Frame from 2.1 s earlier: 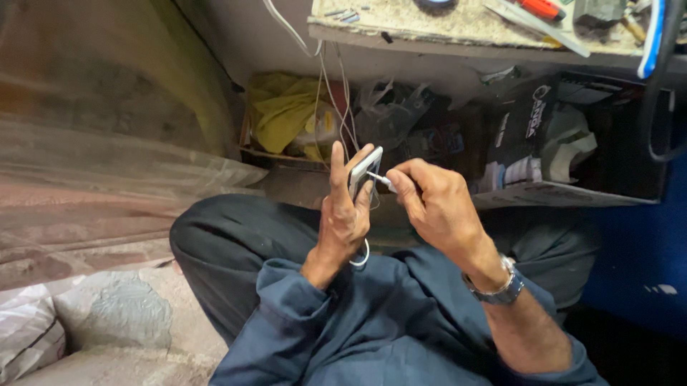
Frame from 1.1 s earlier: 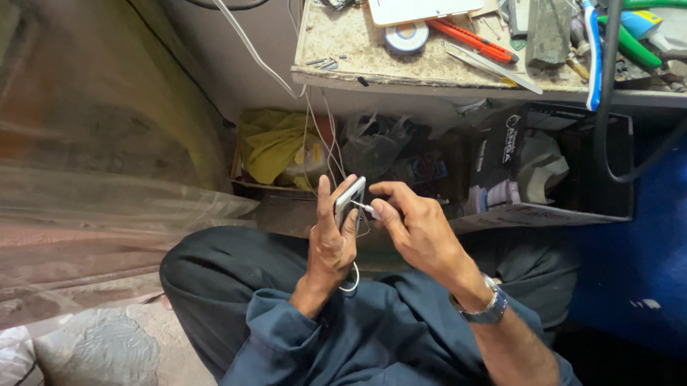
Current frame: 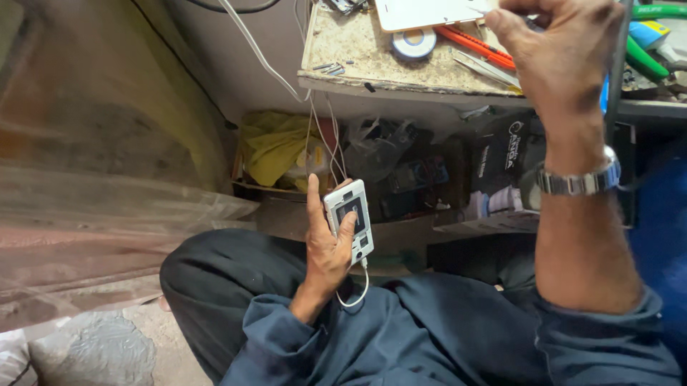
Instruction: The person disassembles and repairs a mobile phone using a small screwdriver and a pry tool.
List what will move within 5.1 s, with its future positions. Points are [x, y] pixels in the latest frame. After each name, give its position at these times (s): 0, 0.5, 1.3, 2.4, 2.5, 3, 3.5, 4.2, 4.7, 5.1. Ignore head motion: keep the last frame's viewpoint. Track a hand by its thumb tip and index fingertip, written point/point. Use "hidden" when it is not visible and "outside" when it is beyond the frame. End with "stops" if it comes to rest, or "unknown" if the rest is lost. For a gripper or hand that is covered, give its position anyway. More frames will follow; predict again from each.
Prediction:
white smartphone with charging cable attached: [350, 220] [350, 218] [364, 233] [362, 231] [363, 232] [362, 233] [363, 233] [357, 215] stops
small grey screwdriver: [500, 18] [481, 16] [389, 224] [394, 225] [394, 224] [407, 227] [396, 230] [378, 231] [371, 232] [371, 233]
left hand: [352, 215]/[309, 174] [352, 214]/[317, 174] [363, 218]/[371, 210] [361, 216]/[369, 211] [362, 217]/[370, 213] [364, 217]/[368, 213] [370, 221]/[369, 213] [364, 230]/[365, 211] [355, 236]/[364, 209] [354, 234]/[362, 208]
right hand: [496, 15]/[504, 3] [474, 13]/outside [394, 221]/[387, 215] [400, 222]/[395, 217] [400, 225]/[398, 216] [395, 227]/[399, 215] [375, 226]/[378, 214] [369, 237]/[376, 220] stops

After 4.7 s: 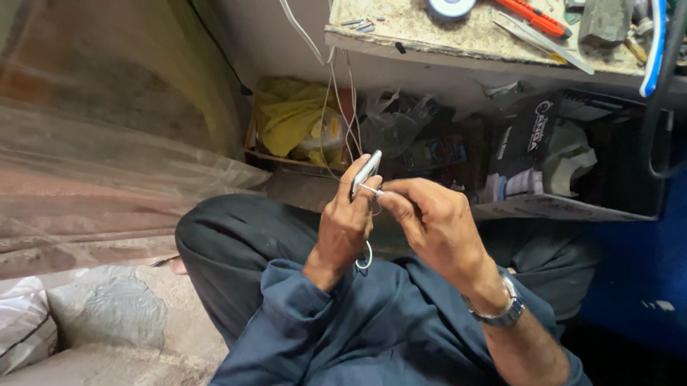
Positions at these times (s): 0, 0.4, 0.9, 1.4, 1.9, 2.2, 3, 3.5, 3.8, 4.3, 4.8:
white smartphone with charging cable attached: [366, 180] [366, 180] [365, 178] [365, 179] [367, 179] [366, 199] [366, 200] [367, 197] [367, 192] [368, 178] [369, 179]
small grey screwdriver: [384, 195] [384, 196] [384, 196] [393, 202] [395, 204] [417, 196] [416, 193] [424, 175] [423, 174] [412, 175] [416, 178]
left hand: [365, 205]/[376, 176] [364, 203]/[375, 174] [362, 201]/[374, 173] [362, 202]/[374, 175] [370, 199]/[378, 178] [366, 183]/[372, 179] [371, 186]/[375, 176] [374, 189]/[377, 176] [375, 193]/[382, 177] [362, 208]/[386, 179] [362, 209]/[388, 179]
right hand: [381, 199]/[387, 185] [383, 197]/[386, 185] [385, 200]/[387, 180] [386, 199]/[387, 177] [385, 204]/[396, 184] [402, 200]/[409, 185] [401, 195]/[406, 179] [409, 173]/[417, 160] [408, 171]/[415, 161] [411, 175]/[415, 170] [412, 174]/[411, 169]

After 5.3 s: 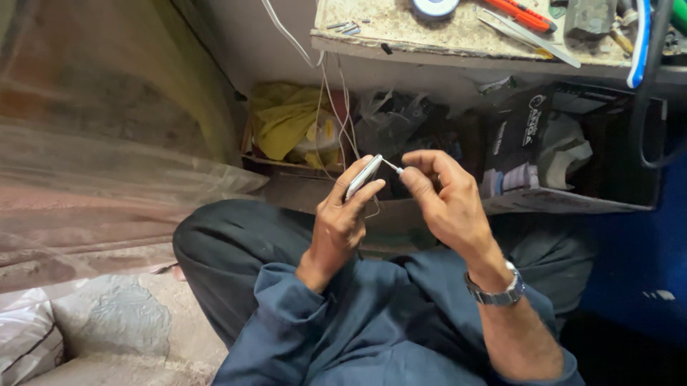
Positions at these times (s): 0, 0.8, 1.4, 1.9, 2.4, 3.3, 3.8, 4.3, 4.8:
white smartphone with charging cable attached: [363, 179] [364, 180] [365, 182] [357, 191] [356, 186] [372, 180] [372, 192] [373, 190] [376, 187]
small grey screwdriver: [405, 174] [404, 175] [411, 179] [536, 63] [543, 48] [554, 24] stops
left hand: [362, 208]/[382, 181] [361, 205]/[382, 181] [360, 211]/[384, 182] [358, 186]/[319, 146] [355, 185]/[347, 168] [390, 199]/[355, 156] [391, 208]/[366, 158] [394, 213]/[349, 152] [397, 213]/[344, 154]
right hand: [407, 175]/[406, 160] [405, 176]/[406, 155] [410, 176]/[408, 152] [523, 82]/[543, 74] unknown

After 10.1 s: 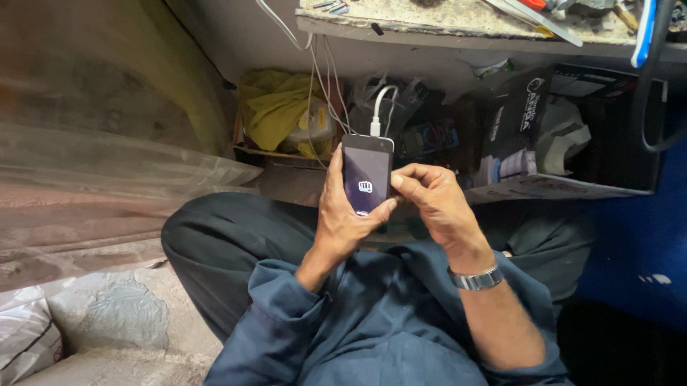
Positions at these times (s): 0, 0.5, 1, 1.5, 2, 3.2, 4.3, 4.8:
white smartphone with charging cable attached: [367, 177] [376, 178] [370, 171] [374, 177] [380, 184] [402, 185] [372, 176] [384, 191]
left hand: [392, 204]/[339, 144] [373, 185]/[358, 149] [367, 180]/[355, 148] [373, 185]/[357, 149] [379, 190]/[365, 156] [393, 195]/[391, 164] [370, 177]/[366, 158] [398, 178]/[355, 132]
right hand: [397, 179]/[389, 181] [403, 188]/[393, 172] [382, 238]/[396, 237] [389, 243]/[398, 238] [385, 258]/[395, 243] [439, 215]/[431, 205] [383, 268]/[392, 263] unknown

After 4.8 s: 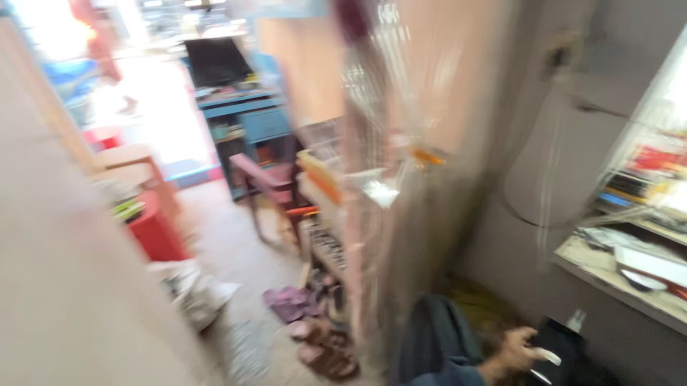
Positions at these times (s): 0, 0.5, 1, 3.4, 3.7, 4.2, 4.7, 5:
white smartphone with charging cable attached: [554, 354] [536, 353] [541, 362] [553, 375] outside outside outside outside
left hand: [570, 344]/[550, 312] [546, 344]/[529, 323] [535, 357]/[537, 343] [537, 341]/[562, 370] [550, 361]/outside [549, 358]/outside [558, 366]/outside [560, 365]/outside

